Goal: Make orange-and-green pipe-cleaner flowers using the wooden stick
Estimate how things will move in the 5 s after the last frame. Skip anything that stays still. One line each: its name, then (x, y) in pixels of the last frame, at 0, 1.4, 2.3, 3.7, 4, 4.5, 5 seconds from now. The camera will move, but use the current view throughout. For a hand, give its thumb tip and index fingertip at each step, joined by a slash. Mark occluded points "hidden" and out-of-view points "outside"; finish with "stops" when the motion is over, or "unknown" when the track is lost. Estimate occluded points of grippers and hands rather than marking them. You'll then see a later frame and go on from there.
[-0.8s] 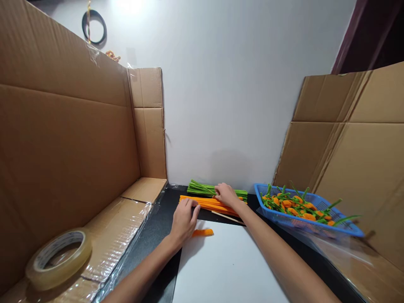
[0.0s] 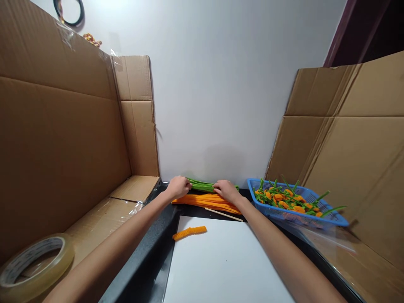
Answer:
coiled orange pipe cleaner: (189, 231) (189, 231) (194, 224) (203, 232) stops
single green pipe cleaner: hidden (187, 153) (256, 219) (266, 227) (265, 226) (255, 219) (256, 221)
left hand: (191, 185)/(189, 191) (166, 152)/(168, 159) (200, 225)/(199, 223) (208, 236)/(208, 230) (208, 238)/(208, 228) (203, 234)/(204, 230) (206, 236)/(204, 226)
right hand: (214, 189)/(213, 189) (221, 189)/(217, 189) (219, 219)/(220, 220) (214, 228)/(213, 229) (214, 229)/(213, 228) (219, 224)/(219, 224) (224, 220)/(223, 220)

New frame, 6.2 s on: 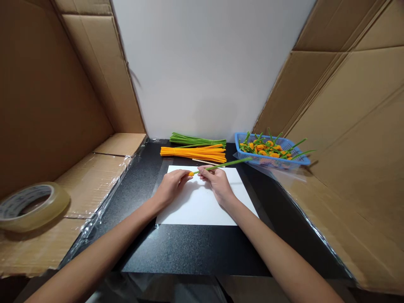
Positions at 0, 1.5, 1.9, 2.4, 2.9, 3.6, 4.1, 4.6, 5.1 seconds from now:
coiled orange pipe cleaner: (186, 176) (173, 181) (174, 181) (172, 180) (188, 173) (192, 179) (196, 178) (197, 172) (194, 177)
single green pipe cleaner: (222, 166) (211, 172) (208, 172) (204, 173) (211, 168) (216, 179) (221, 184) (213, 174) (212, 177)
left hand: (189, 177)/(191, 176) (189, 178)/(193, 177) (188, 178)/(193, 177) (188, 177)/(192, 176) (185, 178)/(183, 170) (191, 179)/(189, 173) (191, 179)/(190, 179) (182, 169)/(180, 167) (185, 175)/(183, 168)
right hand: (198, 169)/(199, 170) (193, 173)/(196, 177) (196, 171)/(198, 175) (196, 170)/(198, 175) (208, 163)/(210, 169) (197, 181)/(194, 181) (195, 181)/(192, 180) (209, 177)/(207, 175) (206, 180)/(204, 178)

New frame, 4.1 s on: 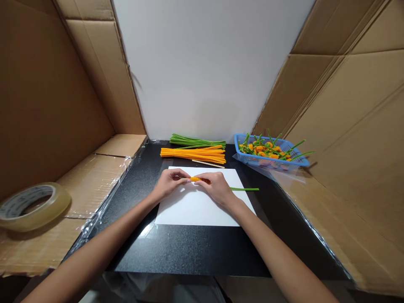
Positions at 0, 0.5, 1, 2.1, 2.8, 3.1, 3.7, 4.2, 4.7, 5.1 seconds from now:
single green pipe cleaner: (220, 185) (213, 175) (211, 178) (210, 178) (212, 181) stops
left hand: (191, 180)/(190, 180) (182, 170)/(180, 168) (184, 175)/(182, 169) (181, 175)/(181, 173) (186, 182)/(191, 179) (187, 182)/(190, 183) (189, 183)/(189, 184) (187, 179)/(186, 180) (181, 178)/(184, 179) (182, 180)/(184, 180)
right hand: (194, 182)/(191, 181) (209, 178)/(206, 176) (205, 180)/(203, 179) (207, 178)/(202, 176) (204, 181)/(201, 182) (203, 183)/(202, 185) (203, 185)/(200, 183) (201, 183)/(200, 183) (206, 178)/(204, 182) (203, 182)/(201, 181)

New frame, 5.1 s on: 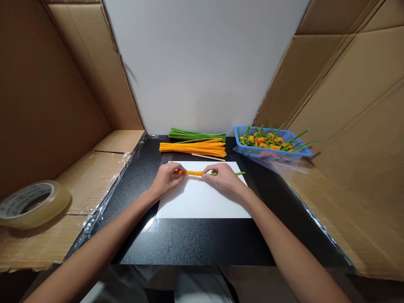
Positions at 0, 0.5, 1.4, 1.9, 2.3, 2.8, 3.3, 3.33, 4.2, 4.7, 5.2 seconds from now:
coiled orange pipe cleaner: (191, 173) (189, 173) (179, 177) (186, 176) (192, 170) (195, 170) (194, 174) (194, 174) (176, 175) (175, 176) (184, 172)
single green pipe cleaner: (211, 174) (211, 175) (202, 176) (209, 175) (213, 172) (215, 172) (222, 181) (222, 182) (201, 176) (199, 176) (203, 173)
left hand: (183, 174)/(184, 174) (183, 175)/(186, 175) (192, 179)/(195, 179) (185, 174)/(185, 169) (179, 171)/(179, 169) (182, 169)/(183, 167) (186, 173)/(186, 170) (187, 173)/(187, 170) (189, 176)/(192, 177) (189, 178)/(191, 173) (183, 171)/(186, 172)
right hand: (204, 175)/(201, 175) (201, 175)/(202, 180) (201, 178)/(194, 177) (209, 173)/(206, 176) (214, 172)/(210, 174) (202, 175)/(200, 165) (202, 175)/(199, 177) (202, 176)/(199, 178) (203, 176)/(201, 178) (200, 175)/(198, 178) (202, 174)/(202, 177)

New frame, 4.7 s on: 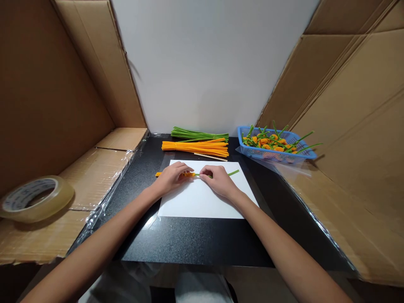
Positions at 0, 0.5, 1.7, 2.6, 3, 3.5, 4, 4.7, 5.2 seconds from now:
coiled orange pipe cleaner: (177, 175) (187, 171) (191, 175) (194, 169) (198, 173) (198, 176) (197, 176) (190, 168) (177, 176)
single green pipe cleaner: (201, 175) (206, 173) (205, 176) (214, 172) (227, 176) (226, 178) (225, 178) (209, 172) (201, 176)
left hand: (191, 177)/(193, 172) (186, 170)/(188, 171) (189, 174)/(193, 175) (178, 167)/(179, 166) (193, 174)/(193, 171) (195, 177)/(196, 175) (198, 177)/(197, 175) (185, 169)/(185, 160) (191, 177)/(197, 177)
right hand: (202, 175)/(200, 178) (204, 174)/(204, 176) (202, 176)/(199, 178) (210, 173)/(208, 167) (199, 174)/(193, 175) (198, 176)/(192, 178) (197, 176)/(190, 176) (210, 172)/(206, 172) (199, 177)/(196, 178)

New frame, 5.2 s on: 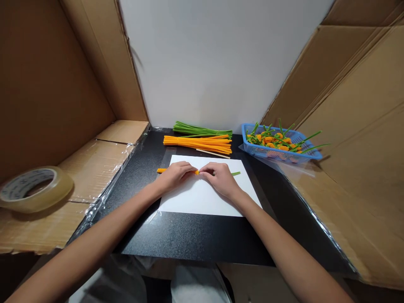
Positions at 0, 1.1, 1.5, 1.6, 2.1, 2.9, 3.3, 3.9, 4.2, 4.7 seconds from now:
coiled orange pipe cleaner: (179, 171) (189, 169) (189, 167) (189, 167) (191, 171) (191, 170) (192, 171) (195, 165) (197, 163) (196, 169)
single green pipe cleaner: (203, 173) (206, 171) (206, 169) (206, 169) (206, 172) (205, 171) (205, 172) (214, 167) stops
left hand: (192, 172)/(198, 173) (188, 168)/(188, 168) (187, 167)/(188, 167) (187, 168)/(188, 168) (189, 170)/(191, 171) (189, 169)/(191, 170) (190, 170)/(192, 171) (172, 148)/(175, 151) (176, 159)/(177, 158) (177, 162)/(178, 163)
right hand: (201, 173)/(197, 174) (207, 170)/(205, 173) (207, 170)/(205, 171) (207, 170)/(205, 171) (205, 170)/(203, 172) (205, 171)/(204, 172) (204, 171)/(203, 173) (213, 167)/(212, 168) (216, 166)/(215, 167) (217, 168)/(211, 165)

